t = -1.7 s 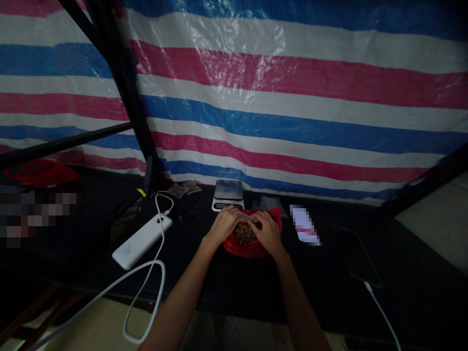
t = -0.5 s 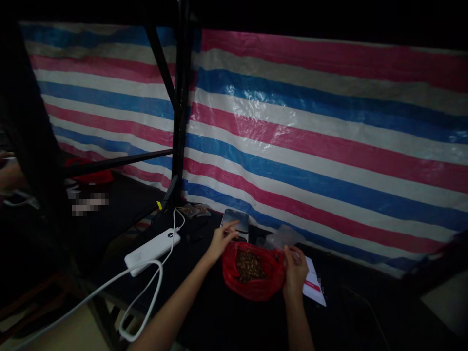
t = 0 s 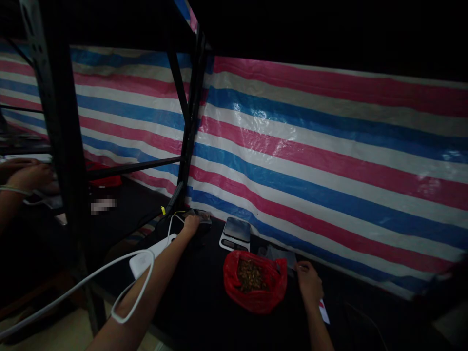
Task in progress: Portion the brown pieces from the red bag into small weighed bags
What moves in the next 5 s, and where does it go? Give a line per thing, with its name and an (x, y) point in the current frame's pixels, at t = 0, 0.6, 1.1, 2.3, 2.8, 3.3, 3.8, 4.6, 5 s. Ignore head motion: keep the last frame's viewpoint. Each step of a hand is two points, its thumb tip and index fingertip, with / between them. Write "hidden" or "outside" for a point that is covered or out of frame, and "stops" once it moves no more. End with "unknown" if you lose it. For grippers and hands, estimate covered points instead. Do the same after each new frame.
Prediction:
small clear zip bag: (191, 215) (205, 212) (256, 245) (258, 252) (254, 252) (256, 260) (257, 260) (256, 257) (257, 252)
left hand: (202, 223)/(200, 218) (208, 213)/(208, 213) (256, 254)/(258, 255) (254, 256)/(251, 270) (249, 246)/(248, 248) (253, 250)/(256, 250) (255, 251)/(257, 248) (251, 252)/(252, 250) (251, 252)/(250, 252)
right hand: (297, 263)/(298, 265) (291, 252)/(289, 250) (256, 251)/(254, 249) (268, 256)/(266, 249) (265, 261)/(263, 247) (265, 258)/(265, 250) stops

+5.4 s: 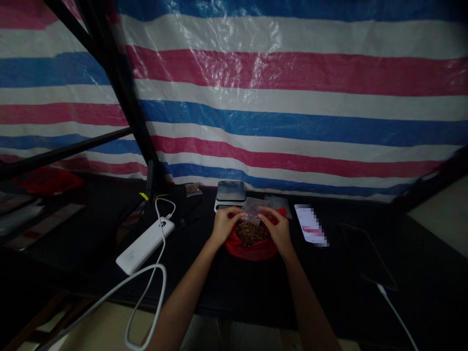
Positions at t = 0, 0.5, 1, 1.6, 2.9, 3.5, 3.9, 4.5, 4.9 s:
small clear zip bag: (252, 211) (254, 215) (256, 212) (254, 213) (251, 227) (253, 221) (259, 200) (277, 204) (278, 204)
small clear zip bag: (193, 189) (193, 189) (193, 189) (193, 189) (193, 189) (193, 189) (193, 189) (190, 189) (207, 192)
left hand: (244, 213)/(245, 213) (247, 219)/(248, 221) (246, 215)/(248, 215) (244, 214)/(243, 216) (243, 220)/(248, 220) (244, 218)/(250, 220) (242, 211)/(241, 199) (190, 195)/(195, 192) (213, 193)/(213, 194)
right hand: (261, 215)/(260, 211) (266, 213)/(264, 212) (263, 215)/(262, 210) (258, 218)/(259, 218) (258, 220)/(252, 219) (260, 217)/(255, 216) (270, 211)/(276, 206) (289, 210)/(290, 213) (263, 208)/(258, 202)

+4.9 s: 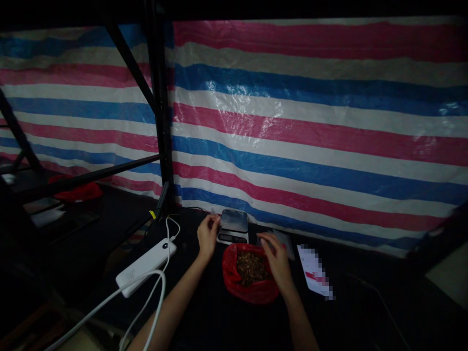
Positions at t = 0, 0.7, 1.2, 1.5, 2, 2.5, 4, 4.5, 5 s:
small clear zip bag: (214, 218) (248, 244) (250, 245) (251, 245) (251, 248) (249, 241) (253, 253) (253, 252) (252, 246)
left hand: (219, 220)/(219, 221) (252, 251)/(253, 253) (251, 253)/(249, 256) (246, 249)/(245, 252) (253, 257)/(251, 262) (243, 235)/(248, 246) (248, 244)/(252, 243) (248, 242)/(252, 243) (252, 253)/(251, 240)
right hand: (265, 241)/(260, 235) (253, 248)/(250, 248) (252, 249)/(251, 249) (252, 249)/(253, 251) (257, 247)/(258, 243) (256, 249)/(260, 253) (259, 249)/(257, 244) stops

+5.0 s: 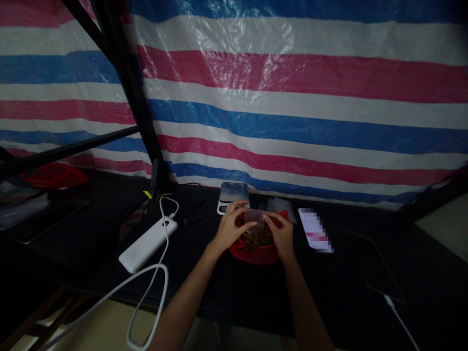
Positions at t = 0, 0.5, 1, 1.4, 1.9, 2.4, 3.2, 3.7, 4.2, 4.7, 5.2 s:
red plastic bag of brown pieces: (256, 242) (256, 242) (256, 242) (256, 242) (256, 242) (256, 242) (256, 242) (256, 242) (256, 242) (254, 243) (246, 243)
small clear zip bag: (254, 216) (254, 221) (256, 218) (256, 214) (254, 218) (258, 215) (256, 230) (255, 218) (282, 207) stops
left hand: (255, 223)/(253, 211) (250, 219)/(251, 219) (248, 218)/(247, 218) (248, 220)/(246, 218) (246, 218)/(245, 221) (250, 221)/(247, 222) (248, 225)/(252, 223) (250, 221)/(250, 224) (240, 232)/(241, 219) (237, 222)/(235, 222) (224, 208)/(224, 213)
right hand: (264, 217)/(263, 215) (260, 221)/(260, 217) (266, 217)/(264, 215) (260, 220)/(260, 219) (261, 221)/(259, 217) (256, 223)/(257, 222) (258, 225)/(253, 224) (264, 217)/(260, 225) (294, 210)/(296, 223) (281, 217)/(278, 214) (261, 223)/(261, 217)

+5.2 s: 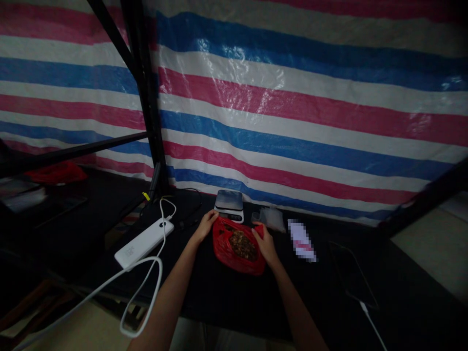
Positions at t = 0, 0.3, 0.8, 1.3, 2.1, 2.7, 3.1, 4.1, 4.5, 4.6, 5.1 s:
small clear plastic cup: (255, 216) (255, 216) (255, 216) (255, 216) (255, 216) (255, 216) (255, 216) (255, 216) (257, 218) (257, 217) (263, 209)
left hand: (220, 212)/(219, 217) (226, 239)/(224, 231) (205, 231)/(206, 233) (208, 215)/(214, 217) (225, 217)/(228, 217) (227, 223)/(228, 229) (226, 222)/(225, 229) (220, 213)/(223, 219) (217, 209)/(221, 216) (217, 209)/(220, 216) (216, 205)/(219, 211)
right hand: (254, 229)/(253, 224) (257, 225)/(255, 214) (239, 219)/(232, 217) (236, 216)/(232, 217) (244, 219)/(238, 215) (236, 217)/(232, 216) (245, 218)/(241, 217) (259, 213)/(257, 203) (256, 220)/(256, 210) (256, 220)/(256, 212) (261, 210)/(270, 203)

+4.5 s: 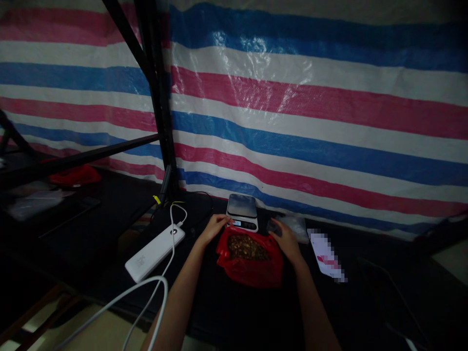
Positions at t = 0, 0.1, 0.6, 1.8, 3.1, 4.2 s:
small clear plastic cup: (273, 227) (274, 227) (281, 218) (270, 243) hidden (287, 251)
left hand: (231, 217)/(234, 224) (231, 218)/(234, 225) (229, 213)/(232, 219) (215, 225)/(218, 217) (221, 242)/(224, 235) (223, 229)/(227, 236)
right hand: (272, 230)/(272, 219) (272, 230)/(272, 220) (279, 220)/(289, 212) (270, 251)/(263, 238) (252, 257)/(250, 242) (304, 244)/(303, 234)

